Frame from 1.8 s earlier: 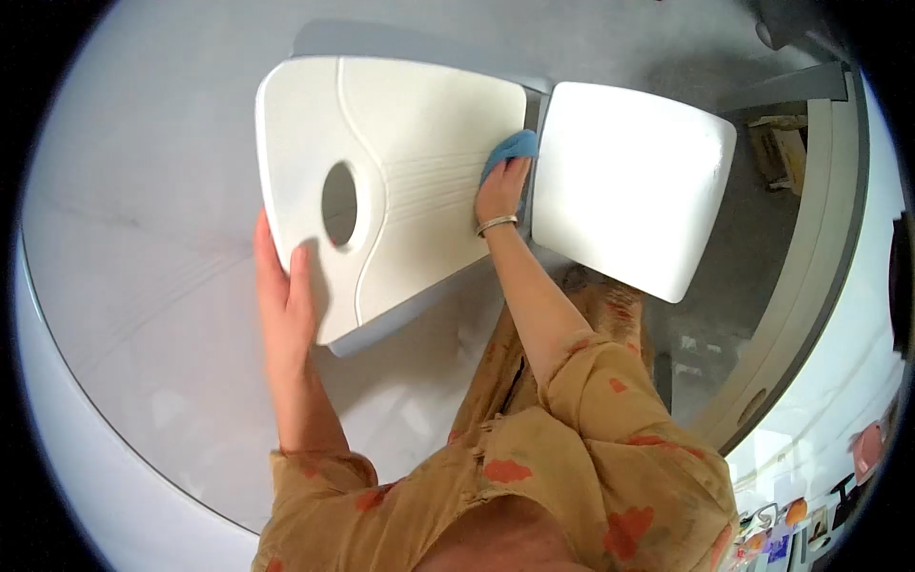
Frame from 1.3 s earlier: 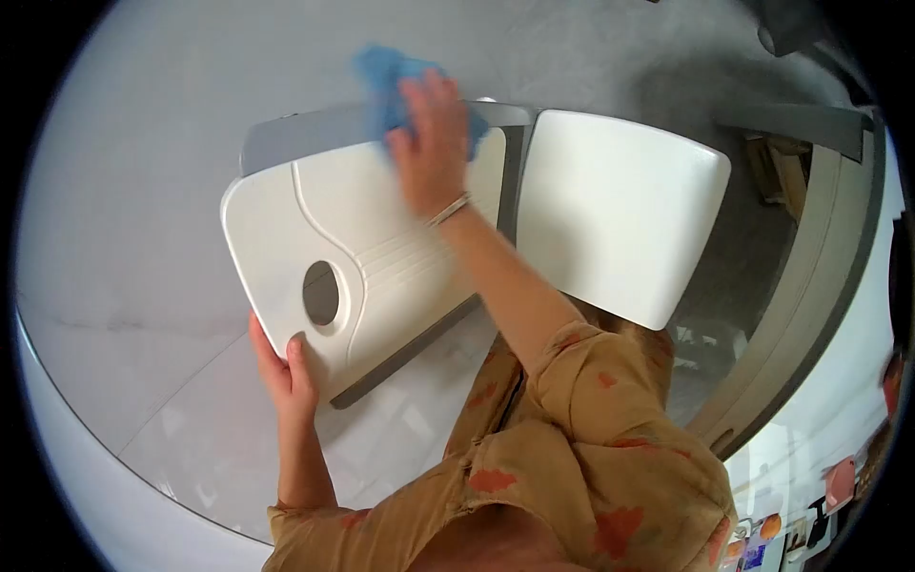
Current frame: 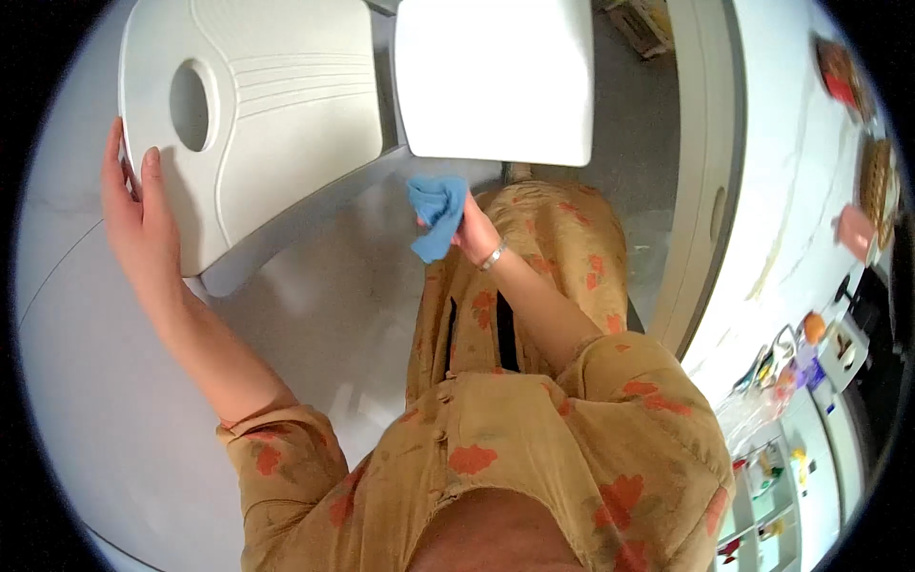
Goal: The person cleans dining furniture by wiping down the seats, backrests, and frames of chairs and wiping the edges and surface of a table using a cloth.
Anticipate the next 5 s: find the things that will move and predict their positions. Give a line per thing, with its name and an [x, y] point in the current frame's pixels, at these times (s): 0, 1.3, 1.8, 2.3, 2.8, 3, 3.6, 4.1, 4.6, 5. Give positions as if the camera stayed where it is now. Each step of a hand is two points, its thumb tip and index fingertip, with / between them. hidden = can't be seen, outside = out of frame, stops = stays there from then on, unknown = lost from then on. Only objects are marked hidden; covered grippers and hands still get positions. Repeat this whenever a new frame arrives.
blue cleaning cloth: [436, 214] [564, 215] [557, 222] [581, 173] [604, 175] [612, 176] [635, 179] [583, 156] [638, 184] [608, 167]
left hand: [151, 142]/[127, 116] [492, 185]/[509, 143] [536, 209]/[548, 160] [696, 185]/[697, 131] [801, 184]/[809, 142] [739, 129]/[753, 85] [614, 169]/[609, 152] [599, 159]/[595, 149] [603, 239]/[618, 222] [628, 200]/[660, 193]
right hand: [467, 174]/[427, 187] [587, 206]/[567, 200] [569, 205]/[552, 206] [589, 161]/[576, 148] [631, 81]/[614, 73] [595, 54]/[574, 46] [643, 188]/[637, 170] [586, 150]/[582, 139] [646, 176]/[644, 169] [603, 155]/[603, 134]

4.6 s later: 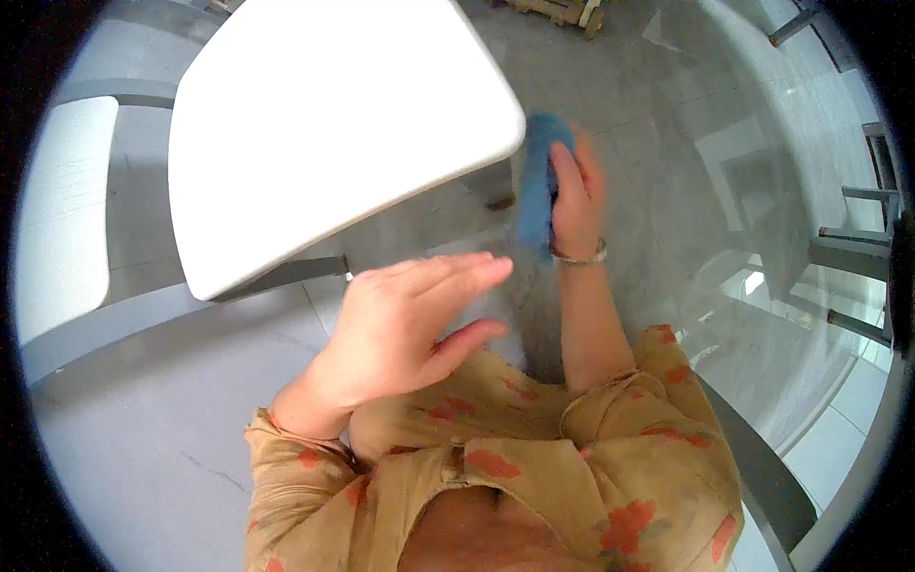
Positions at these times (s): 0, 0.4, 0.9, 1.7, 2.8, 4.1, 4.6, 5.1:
blue cleaning cloth: [540, 174] [509, 193] hidden hidden hidden outside outside [208, 68]
left hand: [475, 306]/[478, 249] [474, 190]/[517, 121] [408, 174]/[459, 79] outside outside [204, 35]/[194, 17] [213, 58]/[210, 37] [223, 52]/[220, 35]
right hand: [537, 150]/[533, 143] [485, 179]/[467, 151] [434, 261]/[423, 263] [453, 32]/[449, 37] [496, 26]/[499, 31] outside outside [199, 67]/[213, 86]

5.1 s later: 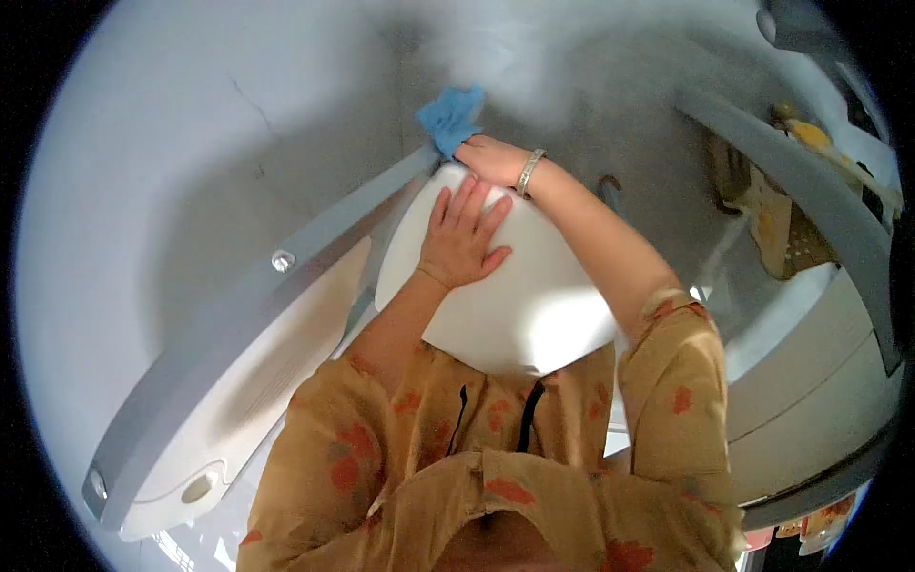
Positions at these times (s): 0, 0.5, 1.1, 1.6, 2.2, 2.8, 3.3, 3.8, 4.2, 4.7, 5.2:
blue cleaning cloth: [450, 117] [465, 112] [391, 161] [176, 150] [214, 248] [277, 315] [273, 299] [436, 414] [516, 420] [536, 441] [546, 417]
white chair with grey frame: [400, 272] [400, 272] [400, 272] [400, 272] [400, 272] [400, 272] [412, 280] [496, 391] [559, 402] [576, 437] [597, 442]
left hand: [507, 246]/[506, 198] [497, 235]/[498, 187] [514, 246]/[511, 207] [506, 290]/[504, 257] [236, 511]/[204, 501] [225, 504]/[206, 495] [235, 510]/[221, 488] [332, 523]/[337, 510] [456, 467]/[475, 464] [506, 466]/[518, 460] [531, 434]/[535, 425]
right hand: [452, 148]/[454, 156] [450, 106]/[466, 113] [344, 218]/[359, 216] [108, 443]/[111, 440] [190, 493]/[191, 480] [241, 514]/[228, 492] [211, 491]/[221, 456] [326, 555]/[335, 542] outside/[396, 566] outside/[444, 559] [462, 568]/[488, 549]

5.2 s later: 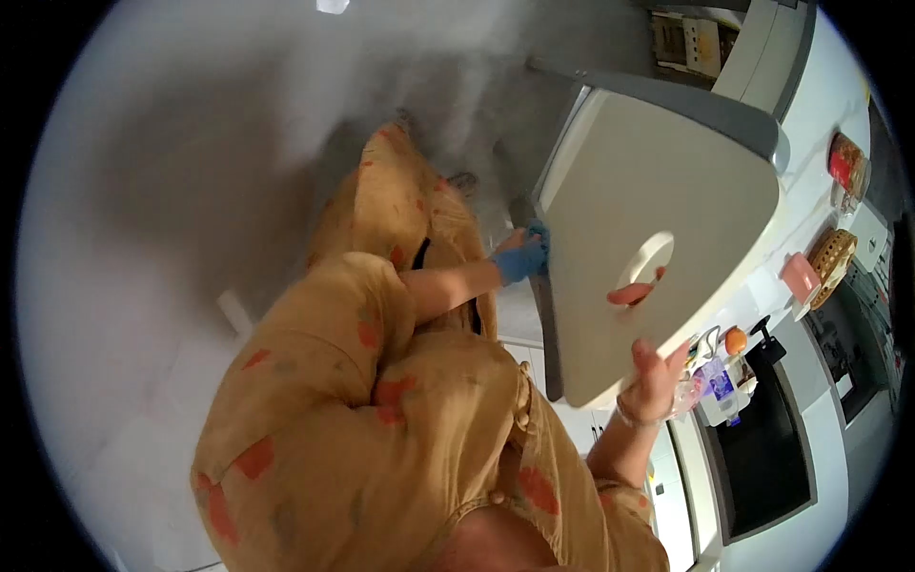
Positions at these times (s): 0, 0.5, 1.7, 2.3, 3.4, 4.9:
blue cleaning cloth: [525, 255] [536, 220] [488, 24] [488, 24] [566, 92] [510, 33]
white chair with grey frame: [622, 229] [619, 236] [597, 159] stops
left hand: [536, 233]/[532, 232] [542, 173]/[531, 183] [641, 117]/[657, 90] [476, 52]/[473, 45] [478, 188]/[479, 190] [514, 19]/[511, 27]
right hand: [642, 343]/[656, 273] [666, 389]/[701, 403] [602, 41]/[591, 27] [488, 42]/[505, 27] [550, 105]/[550, 100] [525, 22]/[522, 30]

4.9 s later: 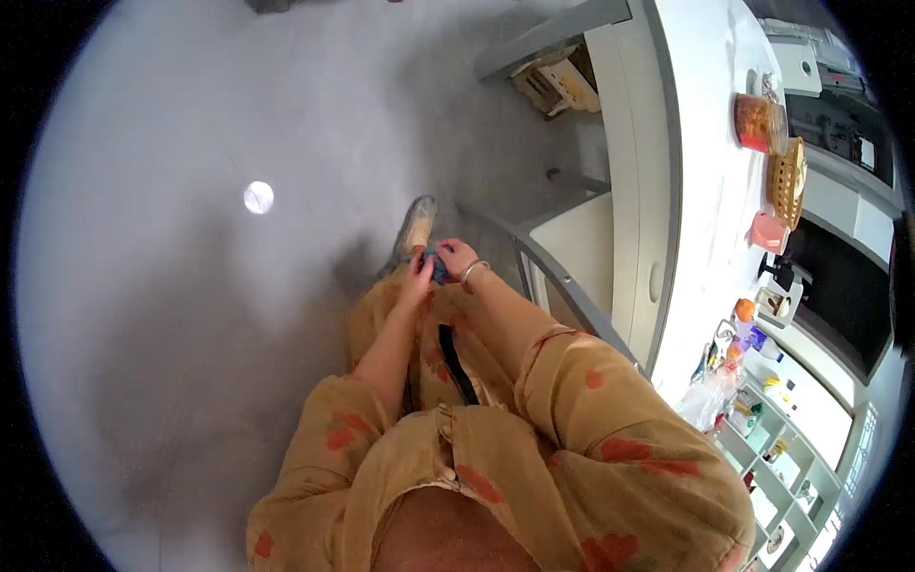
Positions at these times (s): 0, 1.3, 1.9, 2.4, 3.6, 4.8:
blue cleaning cloth: [433, 265] [638, 130] [631, 78] [645, 201] [637, 339] hidden
left hand: [428, 251]/[428, 248] [643, 116]/[648, 117] [655, 174]/[645, 203] [643, 260]/[634, 283] [657, 294]/[647, 311] [655, 278]/[653, 287]
right hand: [436, 244]/[437, 244] [629, 140]/[618, 138] [637, 66]/[631, 98] [644, 182]/[632, 209] [637, 328]/[630, 345] [629, 408]/[623, 409]

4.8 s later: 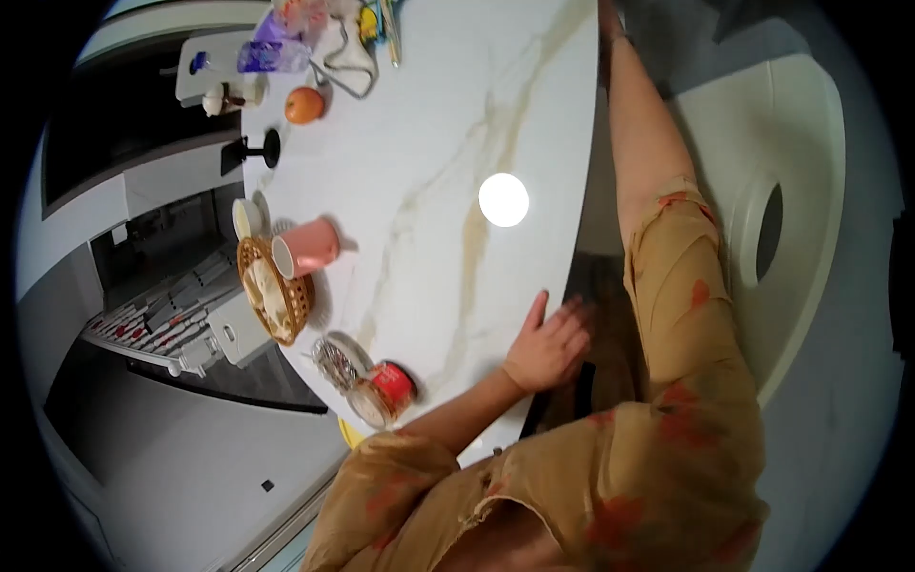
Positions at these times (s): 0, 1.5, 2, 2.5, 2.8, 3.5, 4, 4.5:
blue cleaning cloth: hidden [510, 456] [543, 437] [548, 441] [545, 441] [509, 442] [523, 402] [518, 415]
left hand: [581, 344]/[583, 329] [523, 459]/[526, 439] [510, 461]/[522, 451] [512, 463]/[524, 456] [507, 466]/[518, 453] [517, 473]/[525, 465] [516, 465]/[524, 459] [532, 438]/[542, 426]
right hand: outside [504, 450]/[501, 443] [539, 432]/[543, 417] [550, 445]/[554, 432] [542, 445]/[550, 432] [508, 445]/[521, 438] [520, 405]/[533, 394] [511, 426]/[528, 408]

